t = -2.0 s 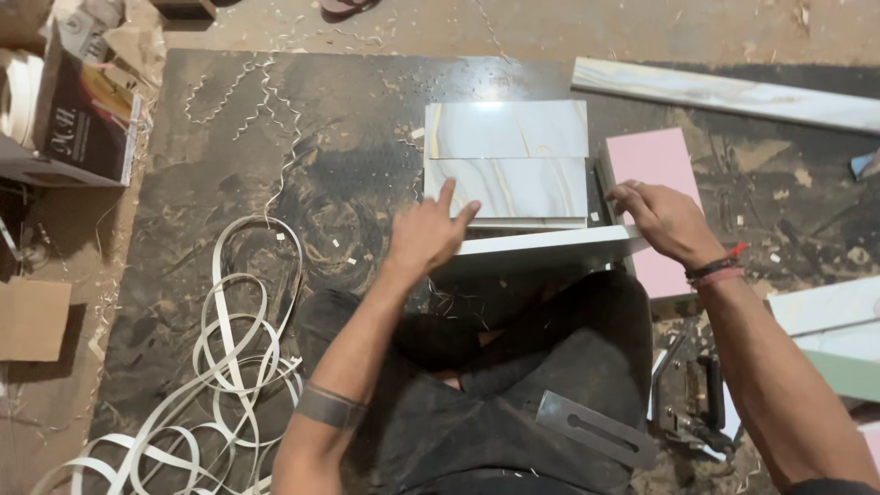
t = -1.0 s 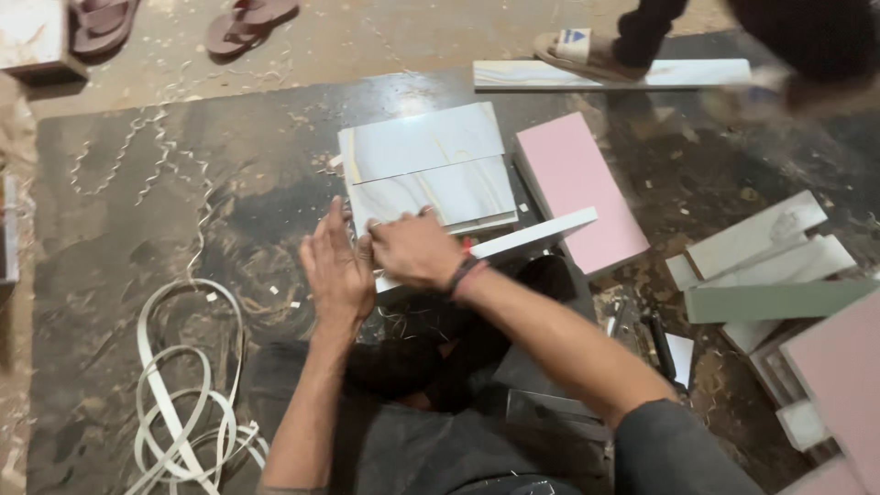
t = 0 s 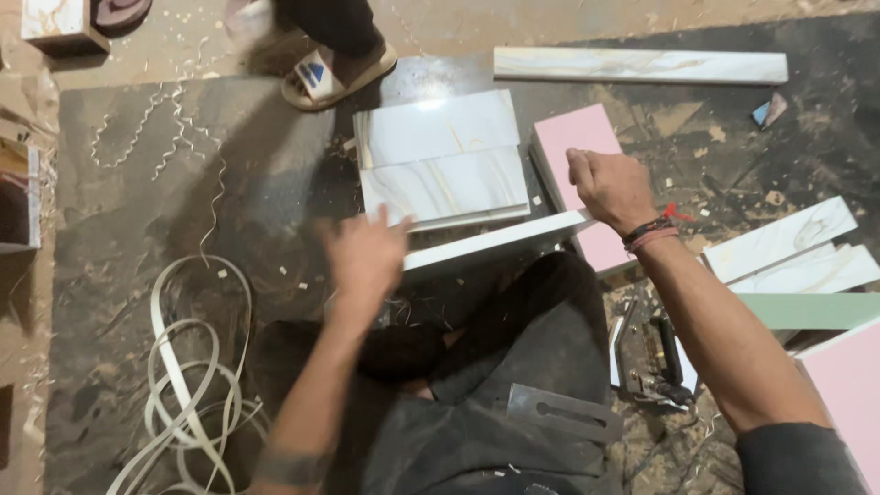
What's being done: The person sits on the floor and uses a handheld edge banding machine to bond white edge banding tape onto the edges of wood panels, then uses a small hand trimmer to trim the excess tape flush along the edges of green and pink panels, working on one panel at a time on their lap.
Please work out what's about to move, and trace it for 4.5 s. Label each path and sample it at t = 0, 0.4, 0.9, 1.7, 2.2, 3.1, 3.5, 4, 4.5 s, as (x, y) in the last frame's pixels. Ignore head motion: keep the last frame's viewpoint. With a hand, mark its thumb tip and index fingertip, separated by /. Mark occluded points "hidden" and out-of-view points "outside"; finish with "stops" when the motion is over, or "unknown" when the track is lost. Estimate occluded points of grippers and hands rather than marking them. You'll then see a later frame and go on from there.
green panel with white edges: (488, 250) (475, 255) (504, 239) (444, 224) (495, 237) (483, 243) (483, 223) (473, 230) (460, 243)
white edge banding strip: hidden (355, 282) hidden hidden (270, 337) (271, 344) (276, 339) (264, 335) (288, 331)
thin white tape trimming: hidden hidden hidden (368, 275) (368, 275) (385, 231) (530, 13) (571, 132) (553, 76)
left hand: (409, 224)/(389, 207) (565, 178)/(534, 173) (392, 192)/(418, 200) (312, 235)/(309, 213) (397, 262)/(377, 218) (383, 263)/(370, 225) (390, 249)/(364, 202) (369, 236)/(367, 216) (366, 262)/(361, 233)
right hand: (571, 150)/(577, 173) (583, 143)/(577, 167) (567, 151)/(573, 160) (542, 185)/(541, 162) (582, 215)/(584, 192) (391, 199)/(393, 197) outside/(550, 6) (547, 167)/(546, 137) (551, 188)/(557, 186)

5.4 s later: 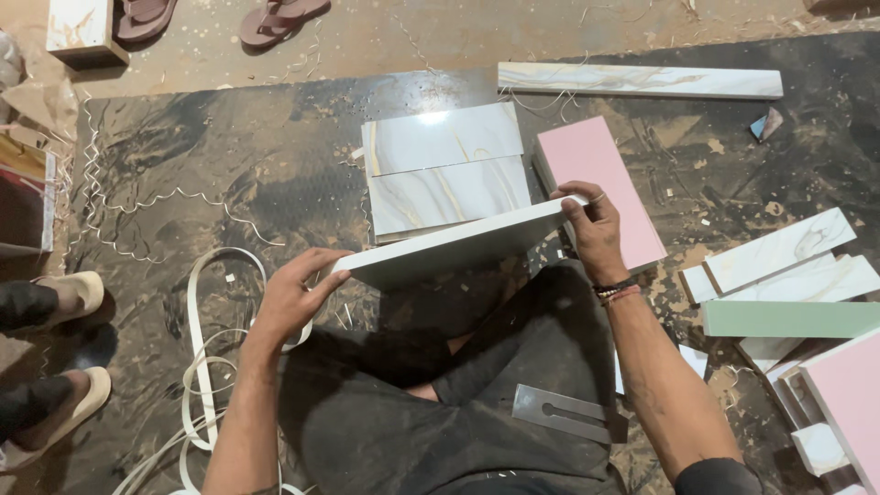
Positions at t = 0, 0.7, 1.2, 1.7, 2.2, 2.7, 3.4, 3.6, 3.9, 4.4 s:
green panel with white edges: (461, 250) (476, 248) (506, 245) (493, 235) (482, 234) (479, 240) (479, 227) (483, 226) (480, 229) (447, 231)
metal iron with black handle: (638, 380) (638, 380) (652, 354) (667, 337) (638, 186) (574, 191) (598, 183) (633, 184) (553, 197) (479, 201)
white edge banding strip: (330, 275) (318, 273) (333, 257) (336, 251) (337, 246) (341, 255) (332, 249) (334, 245) (333, 250) (336, 285)
left hand: (346, 274)/(346, 251) (496, 231)/(490, 226) (519, 222)/(511, 218) (513, 219)/(500, 218) (515, 208)/(504, 205) (500, 217)/(490, 214) (456, 221)/(444, 216) (458, 220)/(445, 215) (460, 218)/(447, 213) (371, 224)/(366, 218)
right hand: (561, 196)/(561, 183) (576, 199)/(574, 176) (639, 313)/(665, 313) (658, 285)/(667, 289) (616, 144)/(640, 146) (538, 145)/(578, 149) (577, 126)/(617, 128) (614, 118)/(654, 127) (520, 142)/(561, 143) (447, 144)/(491, 139)

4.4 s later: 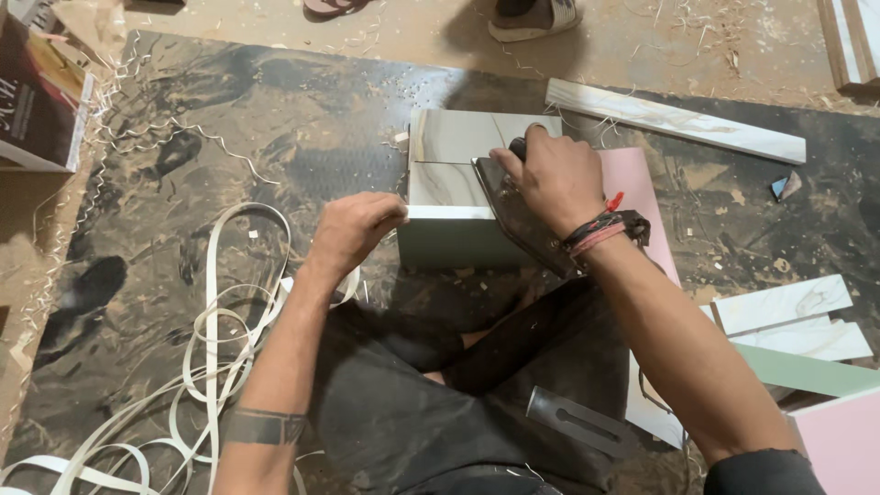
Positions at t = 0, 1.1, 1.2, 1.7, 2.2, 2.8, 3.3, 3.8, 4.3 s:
green panel with white edges: (474, 241) (484, 245) (473, 251) (459, 253) (518, 271) (553, 251) (512, 263) (488, 282) (485, 284)
metal iron with black handle: (529, 217) (546, 227) (506, 225) (475, 227) (546, 234) (743, 224) (587, 230) (517, 229) (506, 230)
white edge banding strip: (353, 275) (365, 282) (359, 289) (385, 223) (327, 305) (343, 301) (330, 304) (355, 312) (308, 309)
left hand: (400, 220)/(396, 213) (414, 228)/(407, 217) (417, 225)/(410, 216) (421, 222)/(409, 176) (471, 248)/(469, 238) (461, 250)/(458, 243) (464, 244)/(458, 235) (468, 234)/(443, 169) (455, 206)/(457, 204)
right hand: (493, 154)/(536, 157) (526, 172)/(556, 170) (485, 170)/(517, 167) (462, 167)/(493, 159) (522, 194)/(542, 172) (731, 154)/(754, 162) (565, 171)/(583, 180) (502, 164)/(528, 169) (500, 162)/(525, 172)

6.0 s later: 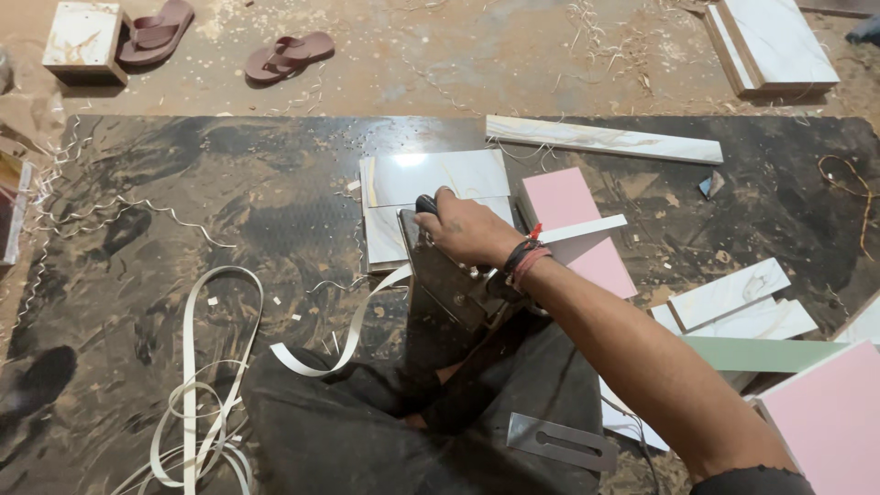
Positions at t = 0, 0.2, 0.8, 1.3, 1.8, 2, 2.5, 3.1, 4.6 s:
green panel with white edges: (529, 261) (529, 261) (529, 261) (504, 313) (513, 286) (477, 285) (523, 263) (525, 269) (501, 262)
metal iron with black handle: (451, 268) (450, 265) (462, 271) (464, 270) (457, 274) (512, 256) (696, 302) (665, 459) hidden
white edge banding strip: (364, 302) (364, 302) (364, 302) (387, 294) (394, 287) (392, 286) (405, 292) (408, 320) (317, 340)
right hand: (422, 215)/(446, 213) (423, 215)/(446, 214) (427, 216)/(456, 212) (435, 215)/(462, 212) (431, 224)/(452, 215) (496, 203)/(512, 205) (685, 253)/(694, 258) (660, 417)/(665, 427) (357, 242)/(352, 215)

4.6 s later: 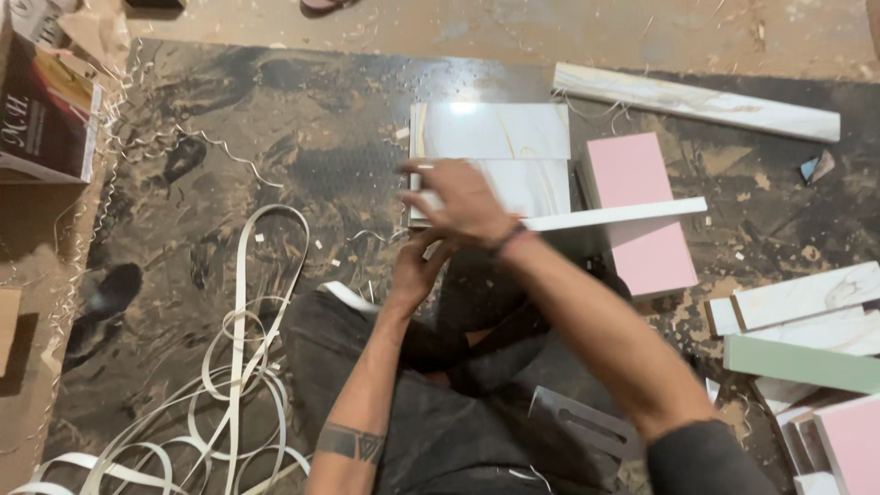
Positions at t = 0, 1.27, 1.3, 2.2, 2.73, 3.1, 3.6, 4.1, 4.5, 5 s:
green panel with white edges: (557, 237) (544, 242) (540, 244) (505, 254) (540, 246) (565, 234) (566, 227) (497, 241) (499, 248) (530, 241)
white edge banding strip: (351, 296) (341, 306) (341, 306) (399, 268) (340, 308) (350, 310) (424, 236) (454, 298) (465, 286) (407, 233)
left hand: (465, 233)/(458, 209) (498, 261)/(489, 198) (492, 259)/(480, 205) (590, 259)/(603, 179) (481, 261)/(474, 188) (478, 231)/(476, 161) (441, 238)/(436, 210) (410, 269)/(400, 253) (479, 298)/(487, 297) (425, 236)/(427, 217)
right hand: (401, 195)/(398, 165) (612, 180)/(608, 188) (603, 182)/(597, 187) (636, 168)/(616, 190) (627, 177)/(630, 187) (460, 211)/(472, 167) (494, 232)/(490, 209) (592, 221)/(603, 204) (607, 227)/(617, 203) (641, 233)/(645, 209)

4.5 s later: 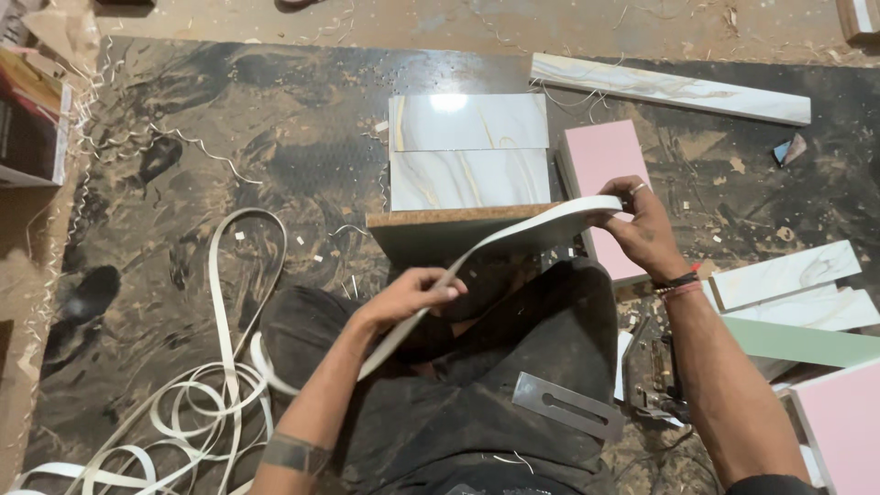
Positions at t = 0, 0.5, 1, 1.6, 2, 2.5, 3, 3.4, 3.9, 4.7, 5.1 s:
green panel with white edges: (481, 239) (511, 230) (502, 233) (519, 234) (528, 237) (529, 240) (539, 239) (531, 240) (485, 237) (508, 232) (472, 241)
metal iron with black handle: (653, 364) (653, 364) (653, 364) (653, 364) (666, 377) (673, 361) (711, 216) (653, 212) (557, 208) (676, 207) (528, 215)
white edge banding strip: (447, 278) (386, 225) (386, 244) (367, 237) (371, 239) (370, 240) (372, 240) (371, 241) (375, 312) stops
left hand: (461, 289)/(470, 288) (404, 228)/(405, 209) (404, 235)/(408, 206) (539, 224)/(526, 220) (546, 224)/(529, 222) (549, 223)/(533, 221) (550, 224)/(534, 220) (550, 222)/(537, 217) (444, 235)/(431, 226) (443, 228)/(433, 227) (446, 227)/(433, 222)
right hand: (587, 213)/(595, 189) (620, 219)/(623, 195) (613, 214)/(616, 196) (616, 213)/(623, 191) (653, 345)/(675, 360) (661, 315)/(673, 319) (690, 167)/(705, 172) (622, 153)/(652, 159) (519, 151)/(560, 160) (673, 132)/(705, 153) (512, 149)/(533, 154)

